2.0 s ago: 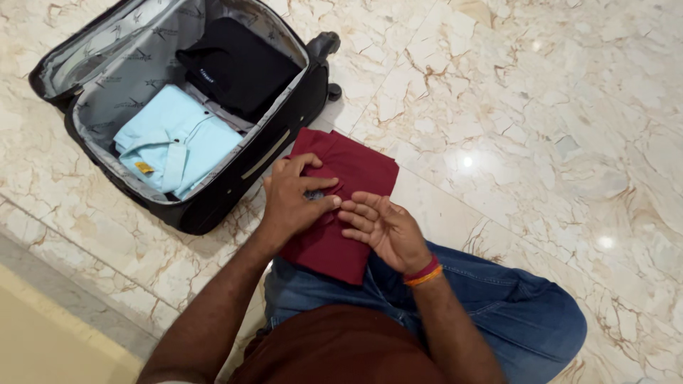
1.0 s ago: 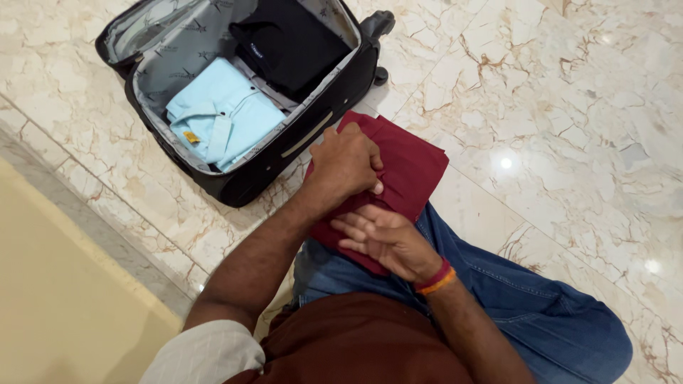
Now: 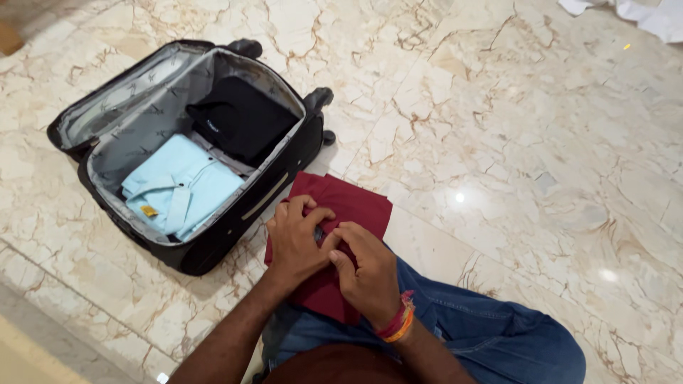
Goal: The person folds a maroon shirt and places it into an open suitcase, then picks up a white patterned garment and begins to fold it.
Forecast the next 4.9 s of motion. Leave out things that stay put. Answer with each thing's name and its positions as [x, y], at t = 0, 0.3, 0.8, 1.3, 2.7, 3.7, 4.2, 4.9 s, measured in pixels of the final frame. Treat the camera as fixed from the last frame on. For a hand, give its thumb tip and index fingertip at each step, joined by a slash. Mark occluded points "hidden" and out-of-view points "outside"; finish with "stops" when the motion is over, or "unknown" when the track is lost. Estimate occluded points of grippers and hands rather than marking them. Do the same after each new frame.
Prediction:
left hand: [336, 236]/[331, 218] [329, 233]/[326, 224] [326, 230]/[325, 224] [327, 235]/[319, 226] [321, 231]/[319, 223] [322, 228]/[320, 224] stops
right hand: [333, 251]/[331, 237] [319, 258]/[332, 223] [348, 218]/[346, 192] [319, 244]/[313, 214] [312, 263]/[327, 211] [376, 236]/[352, 231] [332, 324]/[319, 315] [312, 340]/[335, 267]

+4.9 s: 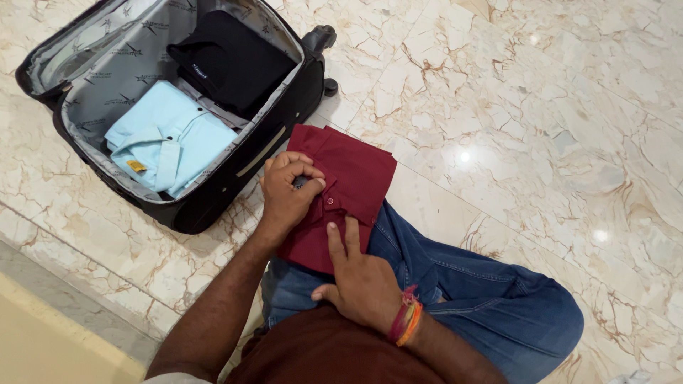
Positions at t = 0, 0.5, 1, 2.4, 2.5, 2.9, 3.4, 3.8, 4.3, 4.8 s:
maroon collared shirt: [335, 198] [330, 198] [327, 200] [323, 198] [321, 198] [319, 198] [332, 195] [330, 196] [328, 195] [324, 196]
left hand: [321, 182]/[320, 178] [290, 182]/[291, 172] [332, 262]/[339, 244] [330, 282]/[289, 235] [331, 283]/[286, 236] [336, 285]/[316, 219] [324, 214]/[338, 180] [324, 210]/[340, 180] [337, 218]/[340, 181] [331, 217]/[340, 203]
right hand: [312, 298]/[336, 226] [304, 275]/[336, 198] [357, 259]/[354, 234] [324, 257]/[336, 205] [324, 257]/[336, 205] [339, 255]/[339, 206] [308, 291]/[320, 227] [320, 278]/[356, 223] [320, 300]/[304, 255] [360, 268]/[356, 238]

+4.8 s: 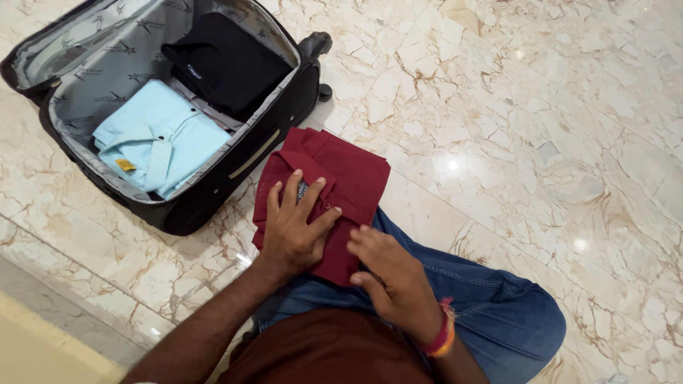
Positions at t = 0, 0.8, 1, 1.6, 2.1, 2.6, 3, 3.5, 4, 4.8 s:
maroon collared shirt: [322, 205] [318, 211] [319, 207] [319, 213] [319, 219] [348, 213] [324, 206] [327, 218] stops
left hand: [328, 226]/[338, 212] [329, 224]/[333, 209] [327, 224]/[333, 208] [322, 227]/[320, 203] [288, 237]/[277, 211] [293, 236]/[295, 217] [271, 267]/[307, 256] [340, 210]/[336, 171] [336, 210]/[333, 168] [320, 251]/[269, 191]
right hand: [356, 278]/[353, 247] [352, 193]/[374, 168] [329, 211]/[336, 166] [336, 160]/[341, 148] [353, 179]/[350, 170] [405, 213]/[430, 201] [397, 224]/[387, 219] [283, 248]/[311, 185] [321, 219]/[347, 169] [348, 242]/[382, 199]

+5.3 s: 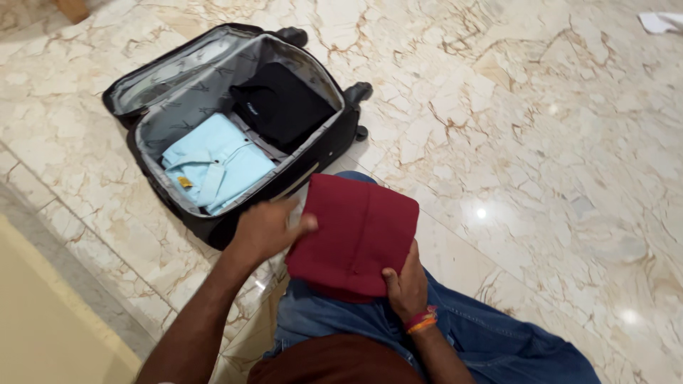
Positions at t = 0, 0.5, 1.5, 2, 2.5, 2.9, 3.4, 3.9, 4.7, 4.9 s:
maroon collared shirt: [354, 236] [356, 231] [356, 242] [338, 201] [164, 164] [226, 186] [239, 186] stops
black wheeled suitcase: [241, 139] [243, 137] [259, 158] stops
left hand: [314, 225]/[296, 201] [284, 186]/[284, 184] [372, 213]/[385, 189] [328, 197]/[341, 167] [216, 137]/[188, 101] [263, 160]/[253, 157] [254, 161]/[256, 147] [263, 173]/[240, 146] [215, 165]/[188, 164] [207, 163]/[179, 168]
right hand: [384, 270]/[412, 236] [386, 261]/[412, 230] [432, 247]/[428, 239] [438, 249]/[433, 243] [427, 245]/[422, 240] [426, 246]/[420, 241] [427, 245]/[417, 243] [427, 246]/[416, 242] [371, 234]/[382, 216] [277, 232]/[277, 194]

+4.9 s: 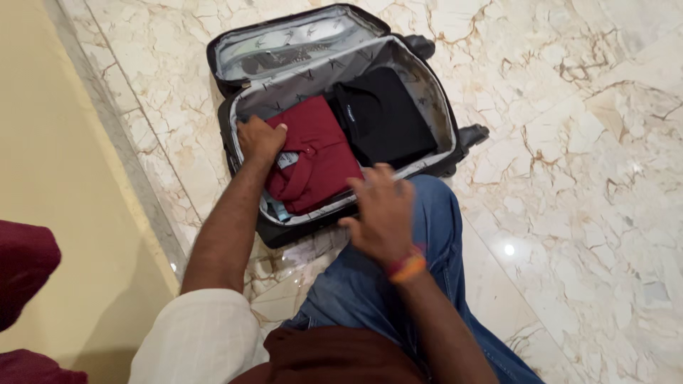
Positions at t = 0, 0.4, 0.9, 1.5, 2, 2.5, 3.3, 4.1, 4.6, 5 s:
maroon collared shirt: [309, 153] [311, 155] [312, 156] [312, 155] [314, 155] [302, 154] [294, 161] [301, 163] stops
left hand: [285, 126]/[257, 123] [280, 125]/[265, 119] [285, 147]/[236, 129] [296, 157]/[261, 146] [290, 145]/[286, 138] [274, 149]/[237, 118] [319, 196]/[312, 135] [346, 158]/[320, 120] [347, 179]/[316, 127] [325, 126]/[290, 114]
right hand: [344, 221]/[356, 184] [342, 217]/[348, 208] [342, 216]/[349, 209] [341, 216]/[349, 208] [341, 215]/[349, 207] stops

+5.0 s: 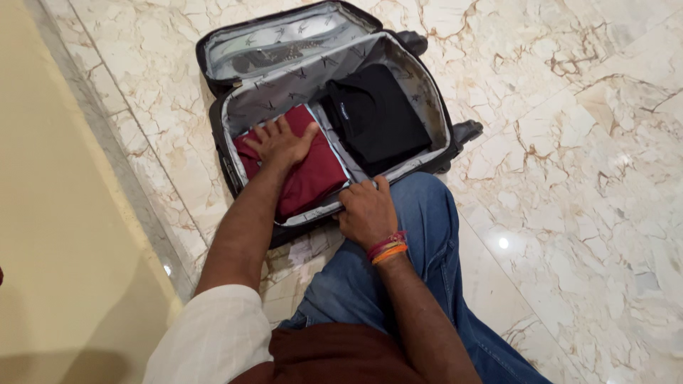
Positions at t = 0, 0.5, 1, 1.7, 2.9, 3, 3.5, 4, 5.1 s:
left hand: [316, 126]/[280, 113] [311, 128]/[300, 117] [333, 136]/[303, 112] [328, 135]/[333, 150] [319, 209]/[302, 213] [319, 204]/[300, 213] [330, 168]/[327, 136] [328, 128]/[311, 114] [335, 166]/[337, 160]

